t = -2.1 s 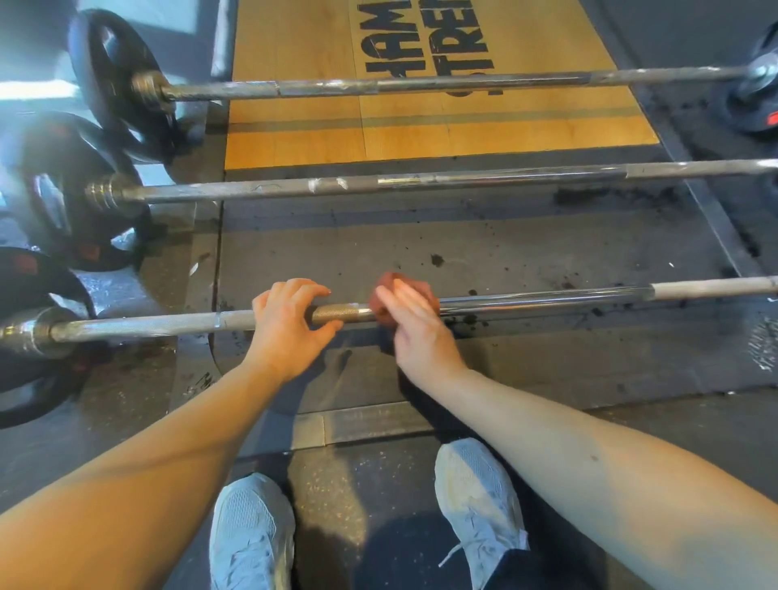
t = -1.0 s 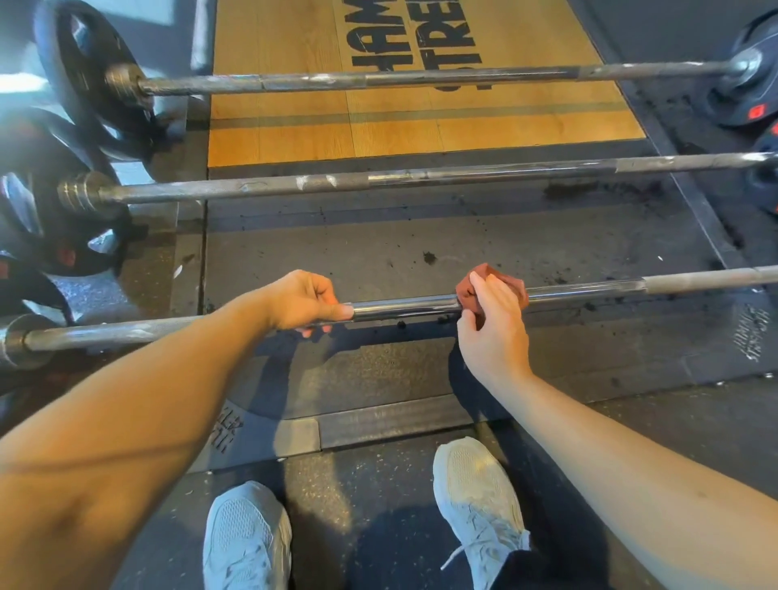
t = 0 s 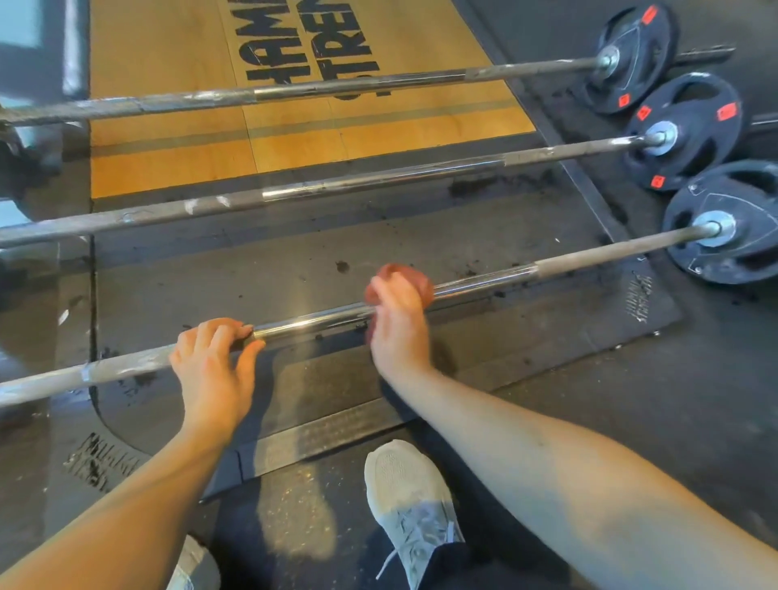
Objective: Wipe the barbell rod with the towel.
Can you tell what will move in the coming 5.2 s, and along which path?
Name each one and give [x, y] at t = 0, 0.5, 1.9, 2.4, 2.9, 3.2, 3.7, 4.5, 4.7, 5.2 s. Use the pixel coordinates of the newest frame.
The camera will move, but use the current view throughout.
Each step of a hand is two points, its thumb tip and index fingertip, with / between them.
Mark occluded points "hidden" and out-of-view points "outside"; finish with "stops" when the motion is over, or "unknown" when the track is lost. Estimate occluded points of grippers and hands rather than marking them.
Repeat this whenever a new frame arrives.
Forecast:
reddish-brown towel: [399, 290] [558, 262] [420, 297] [455, 281] [347, 324] [330, 354] [301, 328] [345, 335] [426, 305] [301, 333]
left hand: [255, 345]/[245, 337] [255, 346]/[245, 337] [257, 345]/[247, 337] [257, 343]/[246, 336] [291, 338]/[273, 305] [321, 340]/[311, 329] [306, 310]/[266, 303] [274, 356]/[242, 310] [257, 346]/[234, 313] [241, 353]/[231, 338]
right hand: [385, 304]/[376, 283] [549, 274]/[541, 256] [415, 331]/[411, 287] [439, 313]/[439, 274] [342, 320]/[334, 293] [307, 350]/[325, 322] [353, 261]/[340, 278] [343, 284]/[367, 266] [428, 260]/[433, 262] [283, 338]/[278, 317]

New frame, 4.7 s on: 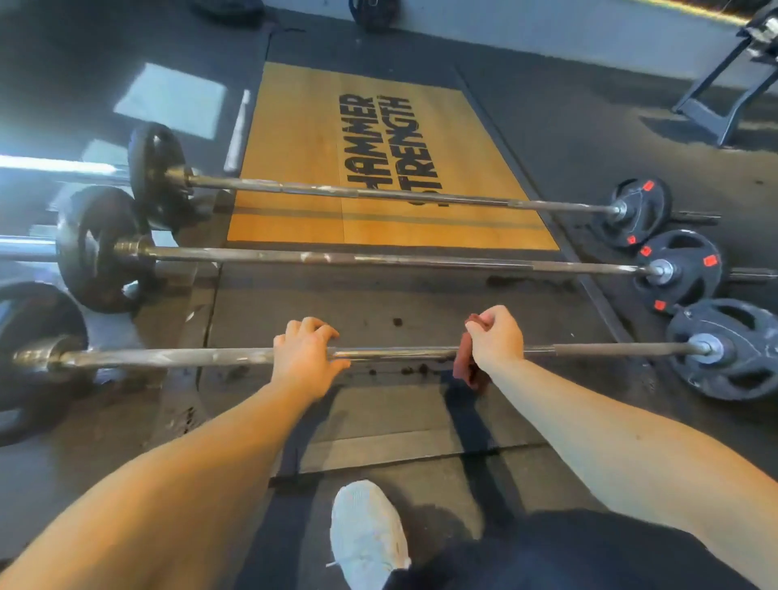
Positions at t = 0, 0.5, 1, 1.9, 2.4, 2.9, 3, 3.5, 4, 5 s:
reddish-brown towel: [469, 353] [372, 359] [439, 359] [411, 353] [373, 350] [369, 348] [367, 348] [361, 352] [474, 346] [512, 348]
left hand: [350, 356]/[336, 332] [322, 367]/[319, 354] [331, 363]/[318, 355] [334, 357]/[314, 349] [326, 362]/[313, 350] [325, 359]/[310, 352] [326, 361]/[311, 354] [326, 361]/[310, 352] [353, 360]/[348, 345] [359, 363]/[355, 353]
right hand: [476, 320]/[479, 323] [359, 360]/[358, 344] [444, 357]/[445, 343] [411, 361]/[404, 343] [351, 358]/[345, 341] [345, 362]/[336, 342] [346, 361]/[334, 342] [338, 362]/[331, 346] [452, 360]/[445, 341] [500, 359]/[492, 348]

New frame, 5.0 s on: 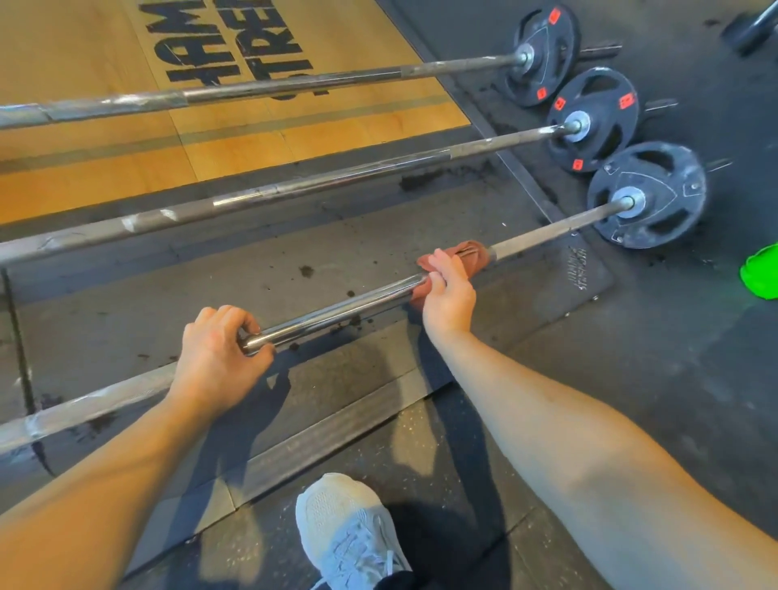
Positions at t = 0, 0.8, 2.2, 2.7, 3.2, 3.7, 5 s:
reddish-brown towel: [452, 265] [392, 284] [271, 328] [456, 260] [339, 307] [185, 373] outside
left hand: [266, 350]/[255, 342] [233, 356]/[220, 338] [198, 374]/[168, 368] [199, 373]/[173, 365] [207, 375]/[175, 370] [154, 364]/[137, 303] outside
right hand: [441, 283]/[429, 271] [371, 302]/[357, 289] [245, 352]/[227, 335] [443, 260]/[429, 250] [317, 319]/[299, 312] [185, 335]/[181, 311] outside

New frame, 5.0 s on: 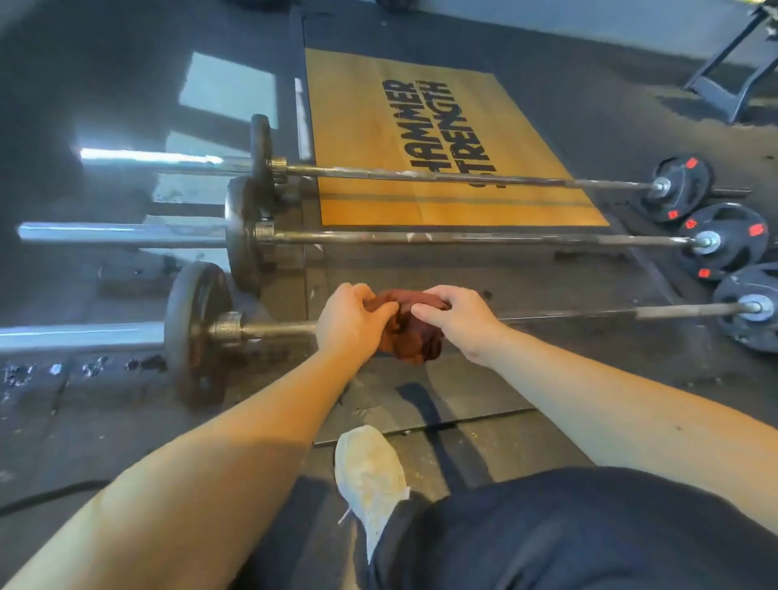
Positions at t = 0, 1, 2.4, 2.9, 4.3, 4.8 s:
reddish-brown towel: [408, 325] [491, 317] [459, 311] [419, 317] [355, 313] [378, 311]
left hand: [393, 298]/[378, 308] [378, 328]/[369, 310] [368, 327]/[365, 313] [304, 333]/[294, 318] [302, 322]/[297, 314] [302, 322]/[298, 314]
right hand: [414, 306]/[413, 303] [482, 313]/[484, 314] [466, 317]/[453, 320] [420, 326]/[404, 316] [346, 333]/[333, 320] [364, 336]/[356, 322]

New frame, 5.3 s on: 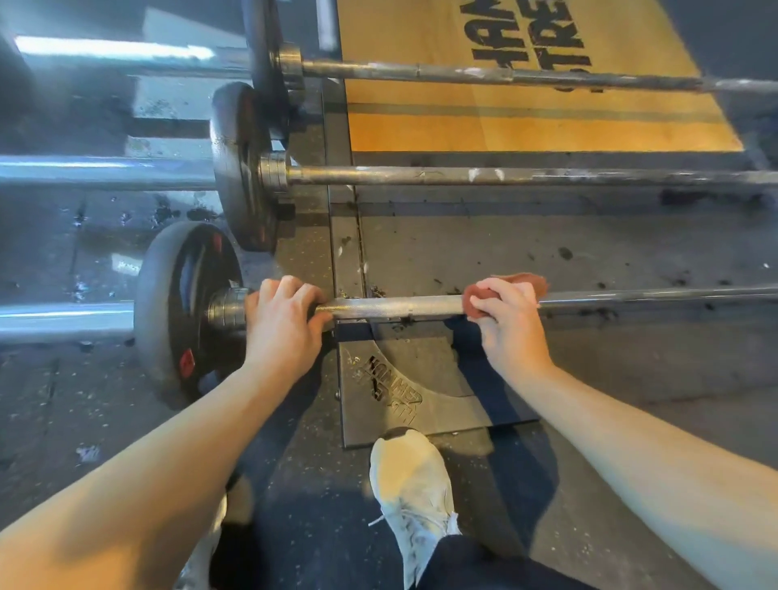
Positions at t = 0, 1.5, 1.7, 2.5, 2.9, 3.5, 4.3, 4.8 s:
reddish-brown towel: [504, 294] [494, 300] [532, 296] [394, 322] [375, 402] [290, 303] [283, 307] [288, 302]
left hand: [325, 306]/[319, 294] [391, 308]/[383, 296] [391, 307]/[383, 294] [390, 312]/[367, 316] [342, 336]/[345, 343] [329, 295]/[319, 302] [292, 315]/[291, 308] [308, 305]/[294, 295]
right hand: [483, 317]/[471, 304] [486, 314]/[481, 301] [513, 305]/[505, 297] [407, 295]/[393, 298] [430, 310]/[411, 289] [440, 298]/[430, 290] [451, 308]/[441, 301] [448, 305]/[439, 301]

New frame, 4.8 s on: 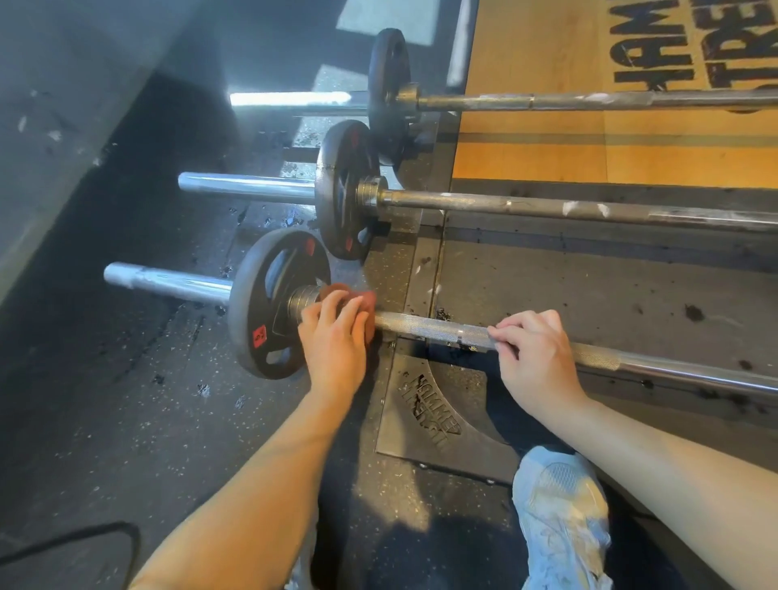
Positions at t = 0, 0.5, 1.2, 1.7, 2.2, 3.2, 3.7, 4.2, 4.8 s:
reddish-brown towel: [346, 305] [371, 318] [354, 306] [346, 305] [446, 326] [347, 304] [458, 326] [352, 305] [443, 321]
left hand: [360, 311]/[356, 300] [387, 331]/[398, 299] [377, 313]/[389, 304] [357, 316]/[366, 313] [475, 340]/[481, 330] [351, 328]/[355, 309] [476, 354]/[487, 337] [357, 331]/[361, 312] [455, 326]/[468, 314]
right hand: [502, 341]/[493, 334] [501, 343]/[492, 334] [503, 343]/[493, 335] [501, 343]/[490, 334] [501, 337]/[500, 323] [541, 344]/[535, 333] [544, 344]/[541, 334] [539, 342]/[540, 335] [575, 346]/[570, 309]

